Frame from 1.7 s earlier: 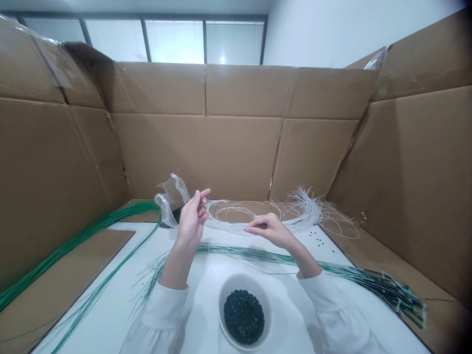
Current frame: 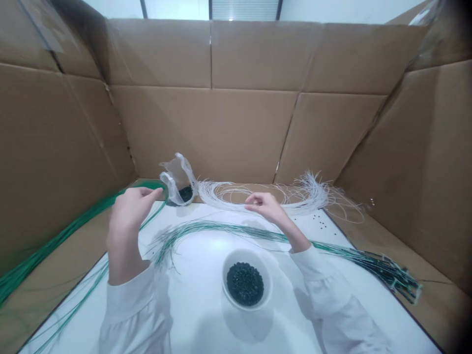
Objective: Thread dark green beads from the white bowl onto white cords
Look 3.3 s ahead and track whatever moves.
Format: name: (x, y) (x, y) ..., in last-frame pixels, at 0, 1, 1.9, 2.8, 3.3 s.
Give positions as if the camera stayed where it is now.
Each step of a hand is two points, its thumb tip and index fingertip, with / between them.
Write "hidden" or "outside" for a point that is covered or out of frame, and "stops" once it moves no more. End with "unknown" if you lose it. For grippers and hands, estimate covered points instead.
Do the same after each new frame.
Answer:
single thin green cord: (159, 193) (139, 201) (204, 180) (223, 197) (241, 200)
single white cord: hidden (202, 204) (230, 203) (234, 201) (257, 205)
left hand: (164, 190)/(158, 197) (140, 200)/(140, 211) (206, 177)/(210, 176) (239, 206)/(232, 178) (247, 196)/(253, 205)
right hand: (245, 204)/(246, 203) (199, 211)/(200, 208) (231, 203)/(231, 205) (232, 196)/(227, 197) (254, 204)/(252, 204)

